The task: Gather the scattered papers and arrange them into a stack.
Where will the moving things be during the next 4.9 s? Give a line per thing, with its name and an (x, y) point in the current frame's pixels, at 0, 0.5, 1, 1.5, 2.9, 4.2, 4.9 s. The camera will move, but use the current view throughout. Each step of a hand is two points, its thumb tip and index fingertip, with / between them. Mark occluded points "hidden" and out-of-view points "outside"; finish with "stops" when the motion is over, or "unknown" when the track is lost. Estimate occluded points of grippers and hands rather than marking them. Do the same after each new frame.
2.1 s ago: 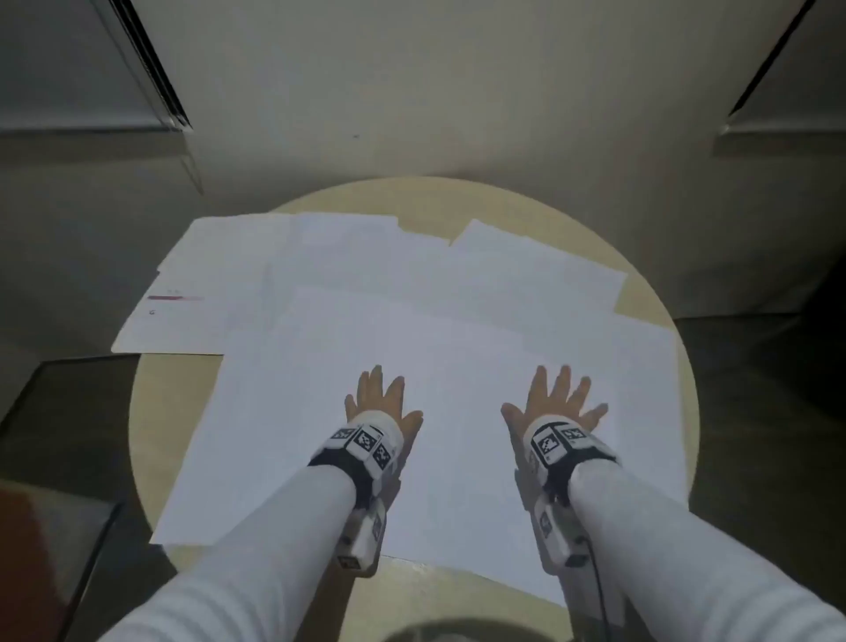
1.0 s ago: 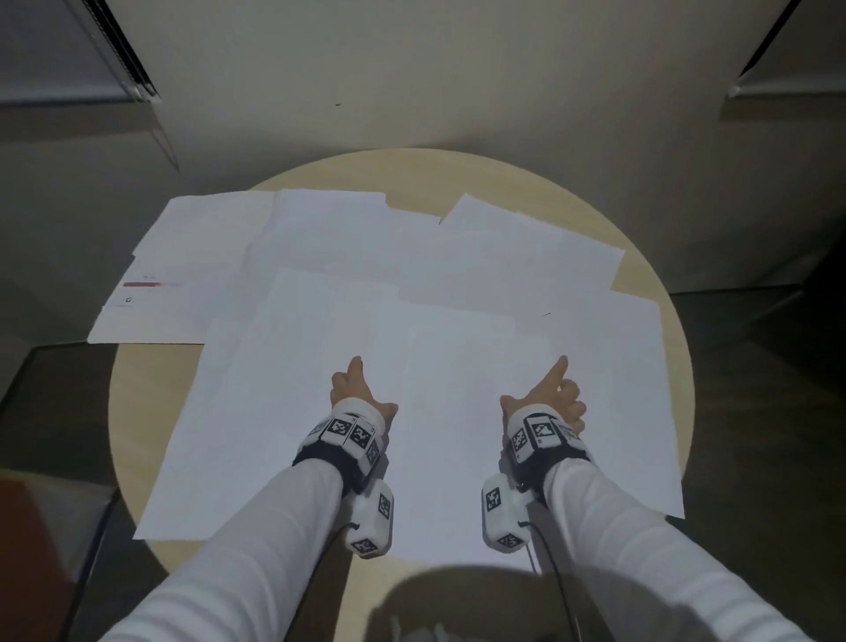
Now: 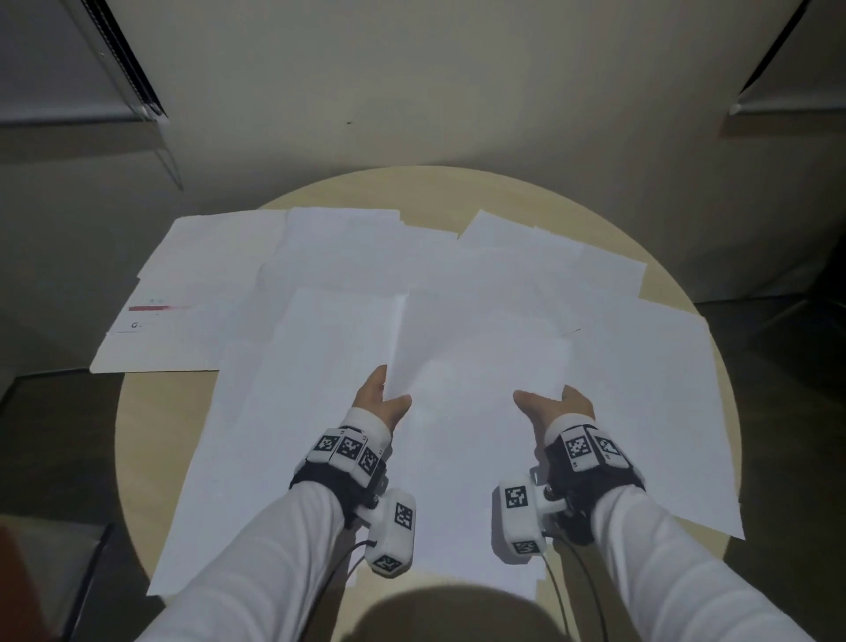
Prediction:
stack of white papers: (465, 430) (447, 445) (444, 443) (446, 429) (436, 393) (422, 418) (412, 371)
left hand: (410, 398)/(414, 374) (384, 405)/(348, 370) (392, 394)/(391, 372) (338, 388)/(322, 366) (364, 375)/(365, 368) (319, 396)/(326, 387) (311, 365)/(318, 371)
right hand: (505, 388)/(539, 392) (520, 412)/(529, 400) (492, 401)/(515, 393) (523, 401)/(520, 384) (503, 395)/(509, 398) (500, 405)/(501, 388) (466, 393)/(473, 385)

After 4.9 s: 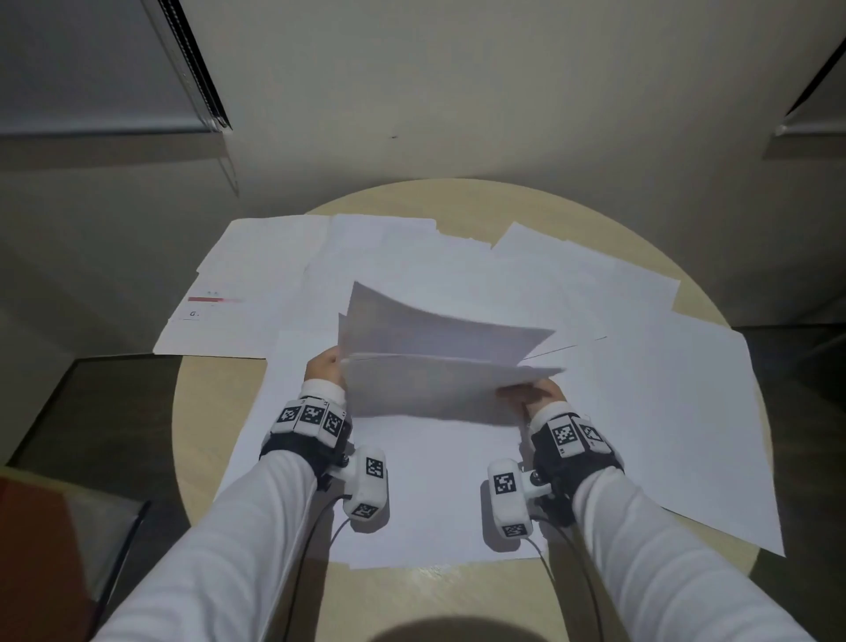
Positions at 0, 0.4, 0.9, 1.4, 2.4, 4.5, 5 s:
stack of white papers: (443, 371) (452, 418) (457, 265) (447, 297) (304, 347) (436, 376) (459, 405)
white paper sheet: (271, 417) (271, 417) (271, 417) (271, 417) (271, 417) (271, 417) (314, 451)
left hand: (350, 359)/(357, 364) (365, 349)/(335, 334) (379, 282)/(379, 266) (390, 335)/(376, 322) (265, 399)/(264, 403) (332, 366)/(331, 375) (287, 416)/(265, 419)
right hand: (494, 395)/(500, 387) (509, 373)/(514, 391) (526, 278)/(528, 244) (500, 346)/(500, 337) (436, 386)/(502, 350) (522, 337)/(548, 319) (546, 385)/(554, 373)

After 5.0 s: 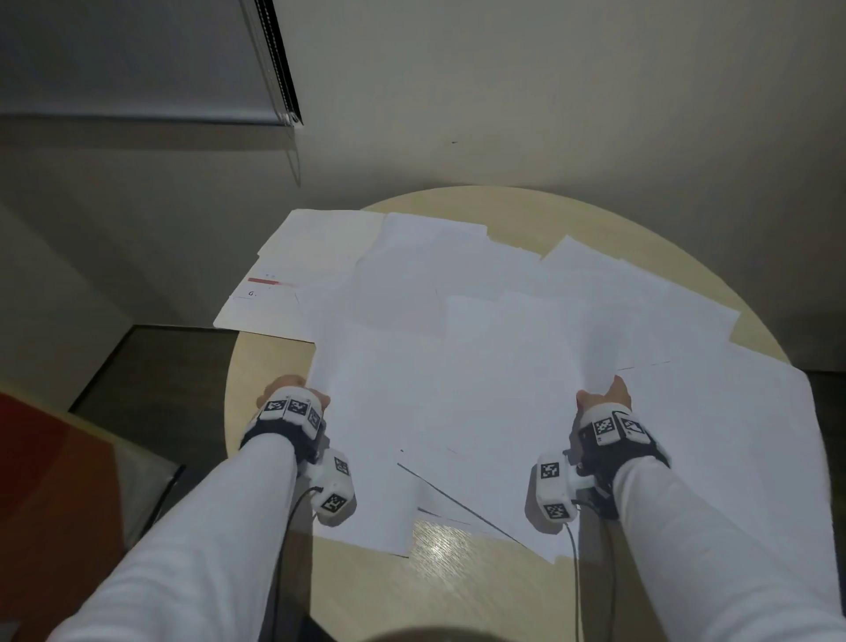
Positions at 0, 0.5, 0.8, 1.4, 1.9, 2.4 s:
stack of white papers: (496, 410) (506, 410) (498, 405) (479, 374) (499, 218) (498, 282)
white paper sheet: (370, 430) (366, 248) (474, 363) hidden hidden hidden
left hand: (330, 399)/(309, 399) (330, 265)/(313, 260) (420, 344)/(412, 343) (427, 369)/(375, 343) (442, 266)/(415, 260) (439, 314)/(422, 290)
right hand: (588, 401)/(597, 390) (585, 395)/(604, 381) (572, 391)/(578, 380) (527, 394)/(533, 378) (550, 277)/(554, 261) (534, 307)/(558, 281)

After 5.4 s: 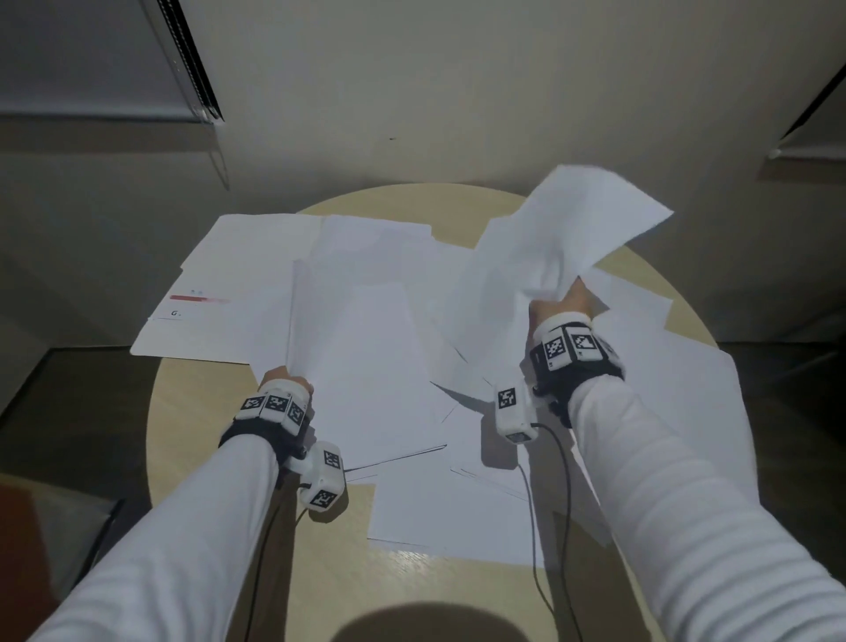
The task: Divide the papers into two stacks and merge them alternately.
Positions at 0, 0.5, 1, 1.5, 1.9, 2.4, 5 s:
stack of white papers: (364, 364) (373, 397) (388, 385) (412, 300) (435, 239) (421, 281) (414, 398)
creased white paper sheets: hidden (453, 304) (417, 365) (440, 273) hidden hidden hidden
large white paper sheets: (694, 430) (694, 430) (694, 430) (694, 430) (694, 430) (694, 430) (587, 414)
left hand: (307, 390)/(293, 382) (334, 402)/(317, 397) (347, 396)/(331, 392) (348, 341)/(350, 317) (380, 308)/(358, 269) (377, 314)/(367, 297) (347, 403)/(339, 393)

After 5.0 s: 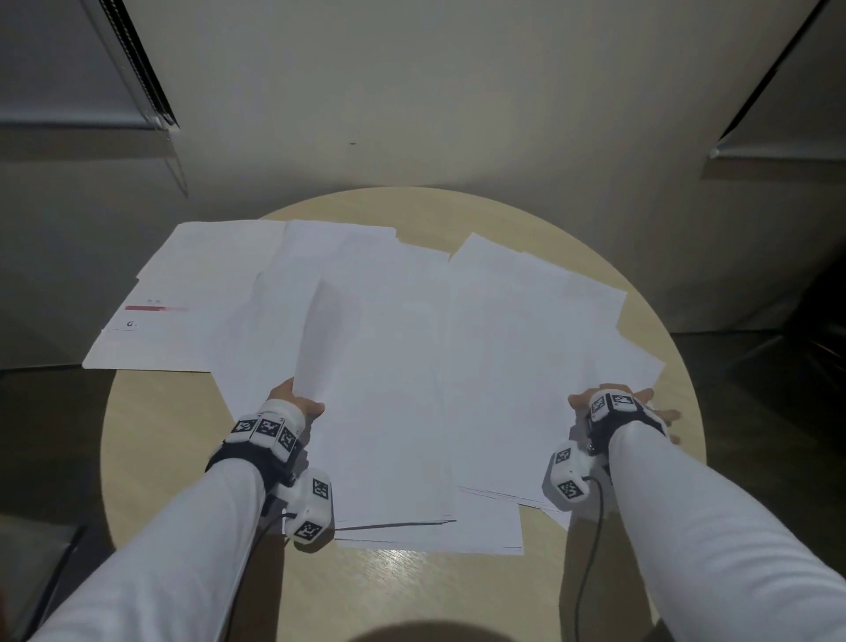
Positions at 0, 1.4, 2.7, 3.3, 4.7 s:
stack of white papers: (381, 397) (389, 411) (411, 247) (405, 259) (386, 278)
large white paper sheets: (549, 404) (502, 134) (443, 222) hidden hidden
left hand: (313, 406)/(305, 396) (321, 411)/(311, 396) (347, 314)/(345, 282) (353, 300)/(329, 264) (341, 287)/(323, 259)
right hand: (557, 403)/(601, 394) (560, 213)/(558, 231) (464, 307)/(469, 302) (455, 281)/(480, 258) (416, 189)/(446, 86)

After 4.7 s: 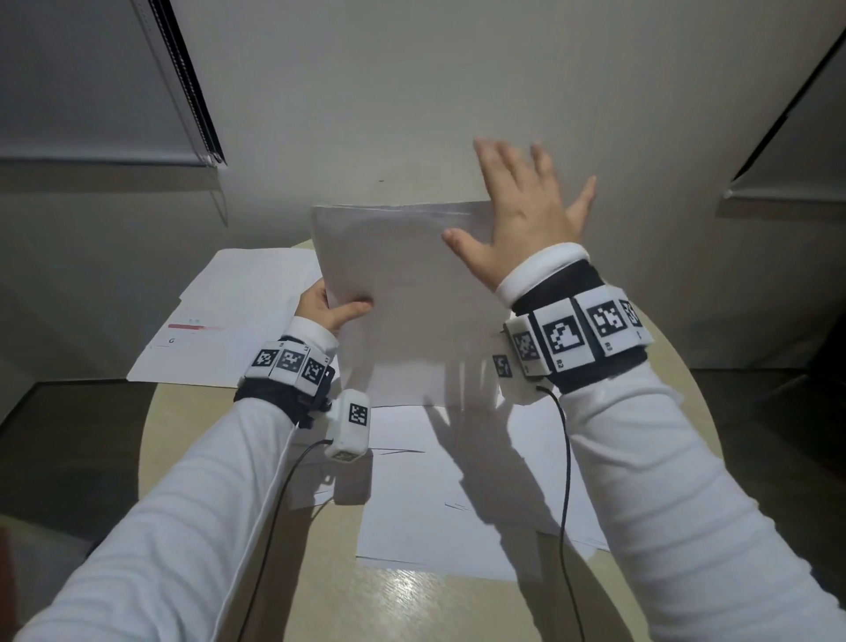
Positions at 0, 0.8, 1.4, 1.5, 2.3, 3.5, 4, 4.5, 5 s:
stack of white papers: (416, 304) (421, 306) (390, 331) (389, 351) (401, 397) (393, 420) (400, 407) (403, 406) (406, 402)
few white paper sheets: (614, 411) (614, 411) (614, 411) (614, 411) (571, 412) (450, 324) (423, 388) hidden hidden
white paper sheet: hidden hidden hidden hidden (559, 355) (559, 355) (559, 355) (559, 355) (516, 346)
left hand: (372, 312)/(358, 286) (368, 318)/(361, 294) (348, 365)/(340, 356) (338, 382)/(332, 375) (339, 423)/(334, 425) (332, 416)/(320, 408) (349, 424)/(311, 414) (350, 424)/(318, 419) (350, 424)/(318, 418)
right hand: (449, 226)/(478, 140) (464, 352)/(484, 343) (541, 371)/(563, 374) (573, 412)/(626, 421) (579, 422)/(638, 393) (504, 344)/(510, 342) (456, 383)/(468, 380) (532, 418)/(575, 385) (582, 360)/(574, 366)

